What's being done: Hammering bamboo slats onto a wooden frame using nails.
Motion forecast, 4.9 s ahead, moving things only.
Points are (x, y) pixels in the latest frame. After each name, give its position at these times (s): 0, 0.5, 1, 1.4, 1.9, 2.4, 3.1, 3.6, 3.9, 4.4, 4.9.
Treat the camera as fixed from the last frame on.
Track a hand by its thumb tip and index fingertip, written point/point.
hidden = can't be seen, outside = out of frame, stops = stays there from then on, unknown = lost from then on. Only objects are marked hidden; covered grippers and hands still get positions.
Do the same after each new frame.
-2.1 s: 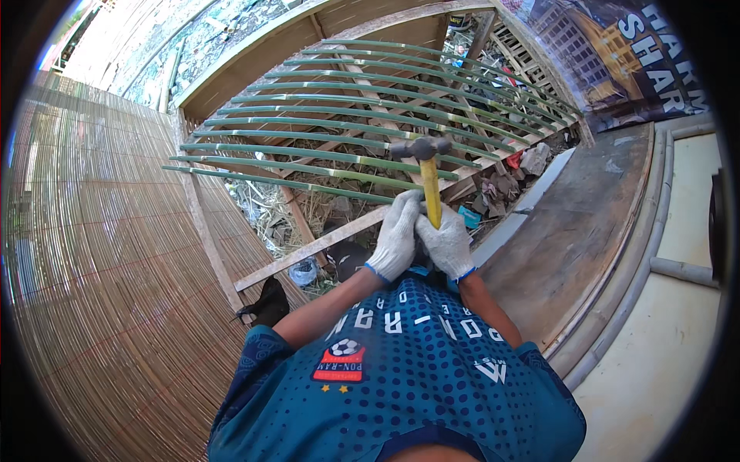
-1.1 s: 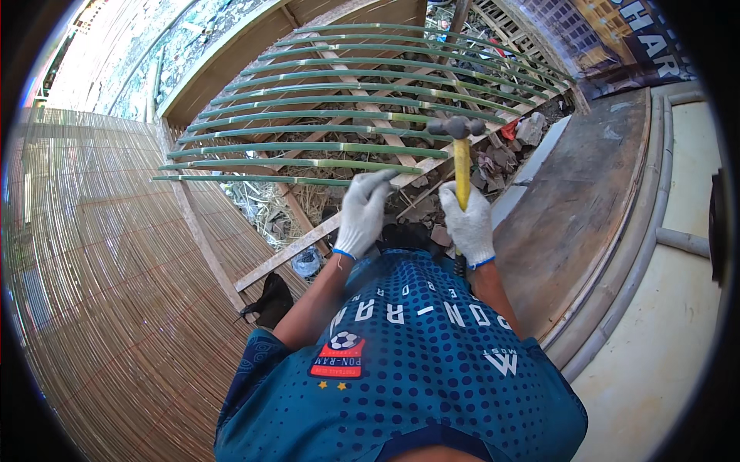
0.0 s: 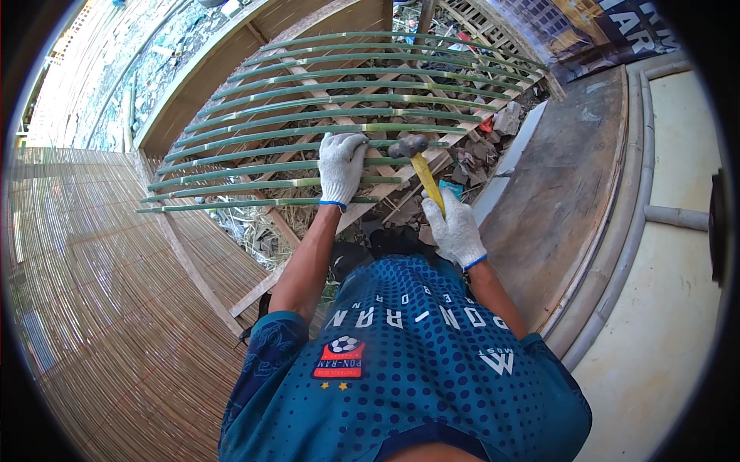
yellow-handled hammer: (427, 178) (393, 164) (392, 155) (388, 153) (397, 157) (394, 153) (390, 159) (422, 168) (414, 154) (386, 161) (408, 166)
left hand: (364, 146)/(364, 141) (355, 146)/(354, 141) (362, 146)/(358, 143) (361, 147)/(358, 145) (340, 150)/(337, 139) (337, 155)/(334, 136) (337, 157)/(335, 138) (339, 156)/(337, 138) (336, 158)/(335, 141) (335, 156)/(333, 141) (330, 158)/(329, 140)
right hand: (428, 200)/(429, 195) (404, 188)/(409, 178) (404, 177)/(407, 167) (400, 178)/(406, 170) (406, 179)/(408, 171) (403, 176)/(410, 173) (403, 180)/(409, 176) (410, 180)/(417, 176) (405, 175)/(413, 171) (398, 183)/(411, 183) (411, 191)/(420, 196)

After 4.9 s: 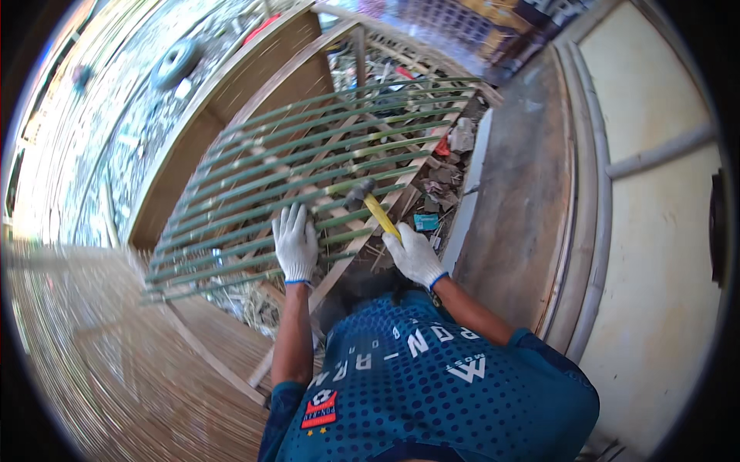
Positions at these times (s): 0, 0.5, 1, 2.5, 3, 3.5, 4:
yellow-handled hammer: (378, 213) (459, 228) (497, 186) (500, 106) (497, 104) (486, 101) (509, 162)
left hand: (308, 223)/(303, 206) (316, 200)/(312, 187) (438, 83)/(428, 69) (458, 80)/(453, 76) (459, 79)/(450, 80) (457, 77)/(451, 77) (469, 81)/(453, 77)
right hand: (387, 235)/(396, 237) (448, 253)/(446, 252) (492, 206)/(490, 210) (500, 120)/(501, 122) (496, 118)/(499, 126) (492, 116)/(496, 126) (505, 178)/(504, 189)

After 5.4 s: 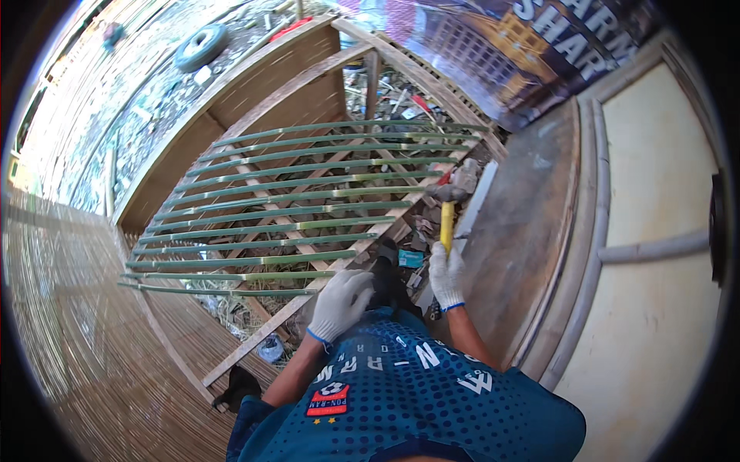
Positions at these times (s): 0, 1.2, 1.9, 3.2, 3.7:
yellow-handled hammer: (446, 225) (402, 249) (422, 255) (458, 273) (406, 249)
left hand: (371, 292)/(370, 277) (349, 252)/(348, 216) (383, 314)/(369, 281) (354, 227)/(367, 234) (355, 229)/(378, 227)
right hand: (436, 246)/(434, 249) (402, 273)/(410, 273) (418, 279)/(418, 281) (422, 275)/(420, 279) (404, 269)/(412, 269)

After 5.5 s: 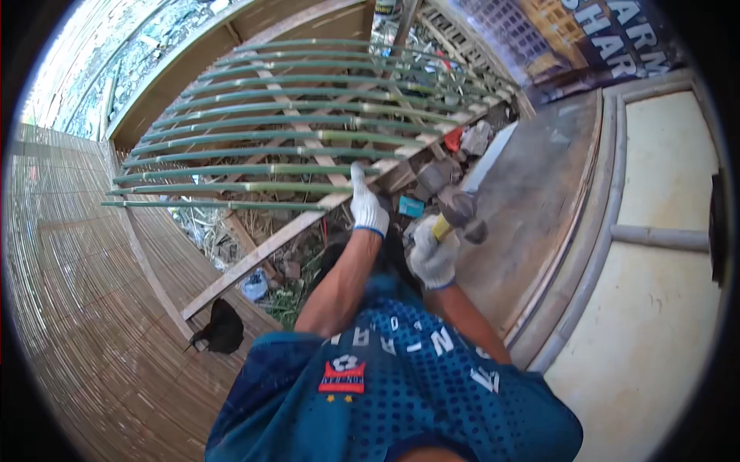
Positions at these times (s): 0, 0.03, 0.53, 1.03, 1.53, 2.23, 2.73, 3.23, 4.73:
yellow-handled hammer: (446, 224) (431, 224) (408, 195) (429, 196) (398, 196) (409, 210) (386, 208) (423, 215) (388, 202)
left hand: (352, 167)/(369, 169) (352, 167)/(369, 170) (352, 162)/(371, 166) (346, 168)/(364, 170) (350, 170)/(368, 176) (330, 188)/(345, 188) (327, 180)/(339, 182) (327, 179)/(343, 182) (307, 213)/(320, 210)
right hand: (411, 221)/(415, 216) (410, 226)/(414, 220) (406, 216)/(414, 215) (412, 213)/(418, 211) (399, 218)/(410, 220) (407, 234)/(414, 234) (388, 233)/(395, 229) stops

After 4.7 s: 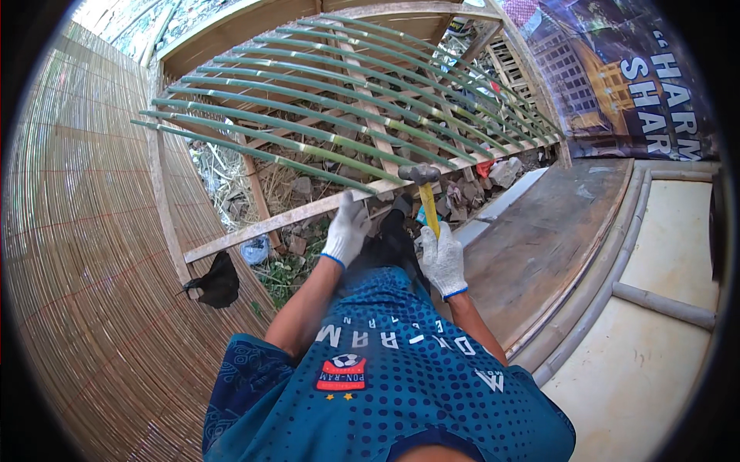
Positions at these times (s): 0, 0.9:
yellow-handled hammer: (428, 204) (456, 250)
left hand: (344, 193)/(352, 195) (347, 176)/(356, 182)
right hand: (424, 229)/(431, 229) (413, 241)/(422, 239)

